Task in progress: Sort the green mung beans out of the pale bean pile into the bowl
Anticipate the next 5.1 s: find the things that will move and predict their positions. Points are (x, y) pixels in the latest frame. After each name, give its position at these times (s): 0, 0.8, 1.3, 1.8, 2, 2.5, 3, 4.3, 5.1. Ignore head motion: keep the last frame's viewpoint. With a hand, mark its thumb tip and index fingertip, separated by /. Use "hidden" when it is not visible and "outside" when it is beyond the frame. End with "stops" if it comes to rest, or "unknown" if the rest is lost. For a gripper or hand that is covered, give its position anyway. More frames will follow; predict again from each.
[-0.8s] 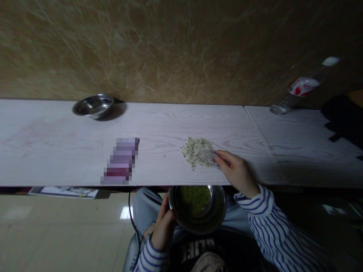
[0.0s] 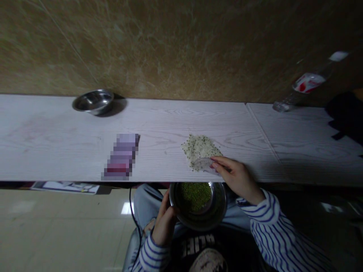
clear plastic semicircular scraper: (204, 164) (210, 171) (216, 163) (215, 170) (214, 170) (212, 172) (209, 174) (208, 169) (208, 169)
right hand: (214, 163)/(208, 158) (219, 169)/(212, 165) (225, 163)/(219, 158) (224, 168)/(218, 164) (224, 170)/(218, 165) (221, 170)/(214, 166) (219, 172)/(212, 168) (218, 167)/(212, 162) (217, 169)/(211, 164)

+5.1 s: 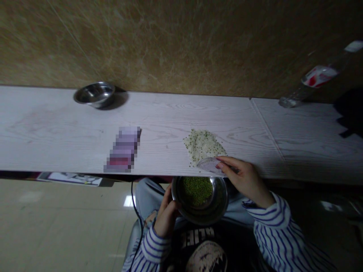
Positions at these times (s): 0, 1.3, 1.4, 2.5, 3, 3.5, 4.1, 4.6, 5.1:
steel bowl of green mung beans: (200, 197) (198, 197) (197, 197) (197, 196) (196, 196) (197, 196) (189, 196) (187, 197) (172, 195)
clear plastic semicircular scraper: (210, 164) (207, 163) (206, 163) (205, 159) (197, 159) (213, 155) (190, 159) (195, 164) (172, 168)
left hand: (179, 200)/(177, 181) (177, 200)/(176, 182) (177, 201)/(175, 182) (176, 200)/(174, 182) (175, 199)/(173, 182) (175, 199)/(173, 181) (167, 199)/(166, 179) (164, 200)/(164, 180) (149, 204)/(150, 184)
right hand: (219, 164)/(213, 159) (216, 162)/(210, 157) (214, 162)/(208, 157) (213, 159)/(207, 154) (208, 160)/(201, 155) (220, 156)/(216, 150) (198, 157)/(191, 154) (204, 163)/(198, 159) (179, 164)/(171, 161)

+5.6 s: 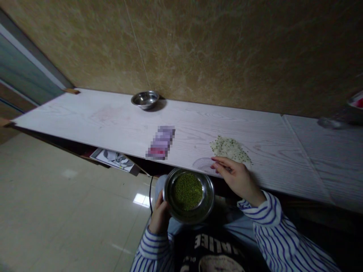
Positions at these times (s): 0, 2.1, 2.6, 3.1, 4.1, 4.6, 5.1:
steel bowl of green mung beans: (189, 196) (218, 201) (218, 199) (219, 199) (216, 198) (210, 194) (212, 194)
clear plastic semicircular scraper: (205, 165) (267, 154) (261, 150) (250, 155) (244, 155) (231, 158) (232, 161)
left hand: (170, 201)/(169, 188) (200, 199)/(199, 185) (200, 194)/(198, 181) (200, 193)/(199, 179) (195, 190)/(194, 180) (192, 192)/(189, 181) unknown
right hand: (215, 165)/(209, 160) (272, 160)/(272, 151) (266, 153)/(263, 145) (253, 156)/(249, 148) (250, 161)/(244, 151) (241, 163)/(233, 154) (243, 167)/(234, 157)

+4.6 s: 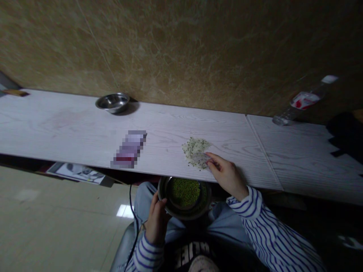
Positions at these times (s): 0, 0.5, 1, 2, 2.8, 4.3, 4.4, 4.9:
clear plastic semicircular scraper: (201, 158) (202, 161) (214, 174) (214, 172) (208, 171) (202, 171) (200, 172) (207, 166)
right hand: (210, 162)/(204, 154) (210, 166)/(203, 157) (226, 177)/(218, 168) (224, 175)/(217, 167) (219, 175)/(211, 167) (212, 176)/(205, 167) (211, 176)/(203, 168) (215, 170)/(208, 161)

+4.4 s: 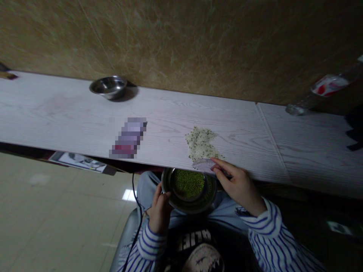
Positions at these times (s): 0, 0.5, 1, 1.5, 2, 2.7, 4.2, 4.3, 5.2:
clear plastic semicircular scraper: (205, 164) (211, 158) (203, 157) (209, 164) (204, 167) (196, 164) (204, 158) (204, 159) (209, 161)
right hand: (216, 168)/(208, 159) (220, 162)/(213, 153) (215, 161)/(207, 152) (220, 167)/(213, 158) (216, 169)/(209, 160) (208, 166)/(199, 157) (214, 162)/(207, 153) (215, 163)/(207, 154) (218, 166)/(212, 156)

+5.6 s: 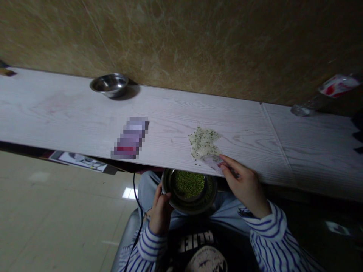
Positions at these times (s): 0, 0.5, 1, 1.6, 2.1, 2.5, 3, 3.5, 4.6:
clear plastic semicircular scraper: (213, 161) (206, 161) (211, 158) (206, 158) (205, 160) (203, 161) (204, 160) (205, 158) (204, 155)
right hand: (223, 166)/(216, 156) (217, 165)/(210, 157) (221, 163)/(215, 153) (216, 162)/(209, 152) (216, 164)/(209, 155) (214, 164)/(207, 155) (215, 163)/(209, 154) (214, 162)/(208, 152) (214, 159)/(207, 150)

